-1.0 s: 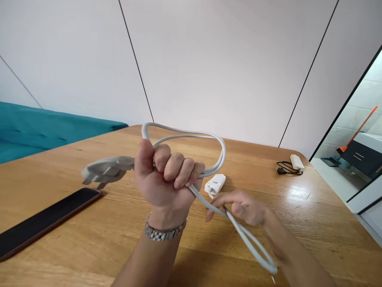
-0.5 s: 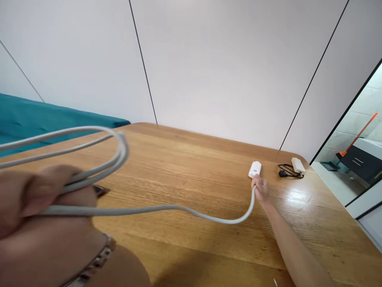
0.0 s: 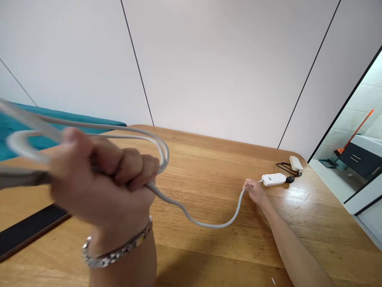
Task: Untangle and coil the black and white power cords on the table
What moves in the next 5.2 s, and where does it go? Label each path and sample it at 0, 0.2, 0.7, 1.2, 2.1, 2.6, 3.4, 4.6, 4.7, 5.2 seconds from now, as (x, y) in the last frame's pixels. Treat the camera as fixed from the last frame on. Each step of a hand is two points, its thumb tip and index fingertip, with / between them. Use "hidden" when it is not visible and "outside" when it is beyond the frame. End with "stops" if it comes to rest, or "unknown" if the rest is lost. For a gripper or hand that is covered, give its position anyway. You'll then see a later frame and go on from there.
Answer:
white power strip with white cord: (273, 179) (270, 182) (298, 198) (288, 206) (231, 228) (259, 199) (234, 193) (249, 194) (253, 199) (295, 207)
right hand: (246, 183)/(245, 194) (247, 188)/(244, 195) (248, 193)/(258, 200) (272, 159)/(273, 167) (209, 240)/(216, 217) (264, 205)/(263, 198) (239, 181)/(239, 178) (229, 205)/(228, 199) (234, 209)/(232, 205) (281, 220)/(276, 218)

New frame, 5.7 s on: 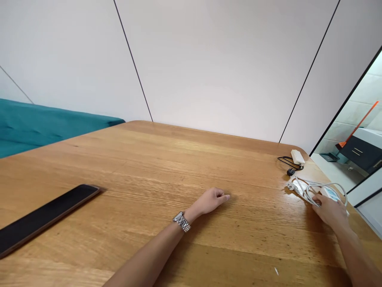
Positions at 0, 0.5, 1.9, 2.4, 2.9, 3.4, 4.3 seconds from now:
white power strip with white cord: (332, 198) (334, 201) (334, 201) (334, 201) (334, 201) (334, 201) (316, 190)
white power strip with black cord: (297, 157) (297, 157) (297, 157) (297, 157) (297, 157) (295, 156) (284, 163)
left hand: (230, 196)/(217, 201) (231, 195)/(218, 200) (229, 198)/(222, 204) (229, 198)/(223, 204) (229, 198)/(223, 204) (243, 186)/(240, 177) (212, 132)/(220, 150)
right hand: (314, 204)/(311, 201) (270, 208)/(281, 219) (269, 207)/(283, 216) (276, 196)/(281, 206) (286, 170)/(291, 170) (270, 134)/(277, 142) (296, 161)/(296, 162)

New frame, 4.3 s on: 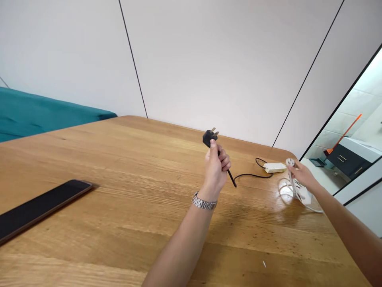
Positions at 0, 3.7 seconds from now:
white power strip with black cord: (275, 167) (266, 175)
right hand: (286, 165)/(286, 166) (203, 202)/(203, 202)

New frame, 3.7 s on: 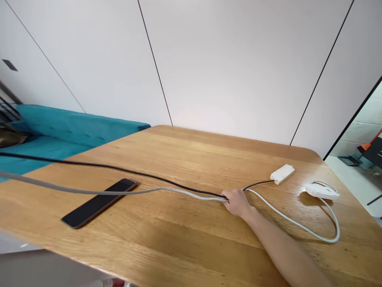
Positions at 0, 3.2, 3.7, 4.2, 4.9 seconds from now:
white power strip with white cord: (322, 191) (329, 190) stops
white power strip with black cord: (282, 174) (294, 172) (294, 172) (293, 172) (288, 175)
right hand: (221, 198)/(221, 199) (272, 176)/(275, 180) (267, 178)/(271, 180) (243, 182)/(245, 182) (248, 172)/(249, 169)

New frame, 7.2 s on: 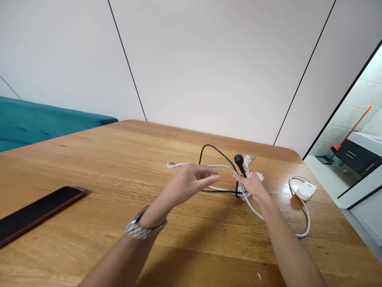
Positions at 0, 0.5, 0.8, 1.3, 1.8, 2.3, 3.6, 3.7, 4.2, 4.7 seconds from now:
white power strip with white cord: (306, 191) (308, 191) (307, 192) (307, 193) (307, 193) (307, 192) (306, 193) (306, 193) (310, 195) (284, 182)
white power strip with black cord: (258, 178) (256, 181) (251, 188) (254, 181) (255, 181) (256, 179) (249, 168) (249, 166) (247, 165) (246, 164)
left hand: (221, 177)/(218, 172) (210, 170)/(206, 163) (210, 172)/(194, 174) (210, 161)/(204, 172) (220, 178)/(218, 188) (199, 162)/(200, 163) (214, 175)/(208, 174) (214, 176)/(209, 175) (229, 193)/(225, 173) (253, 224)/(259, 191)
right hand: (232, 175)/(237, 180) (237, 186)/(241, 186) (267, 155)/(257, 160) (217, 188)/(226, 198) (224, 172)/(225, 185) (225, 177)/(219, 183) (247, 207)/(253, 193) (247, 207)/(253, 197) (262, 195)/(267, 188) (282, 183)/(283, 182)

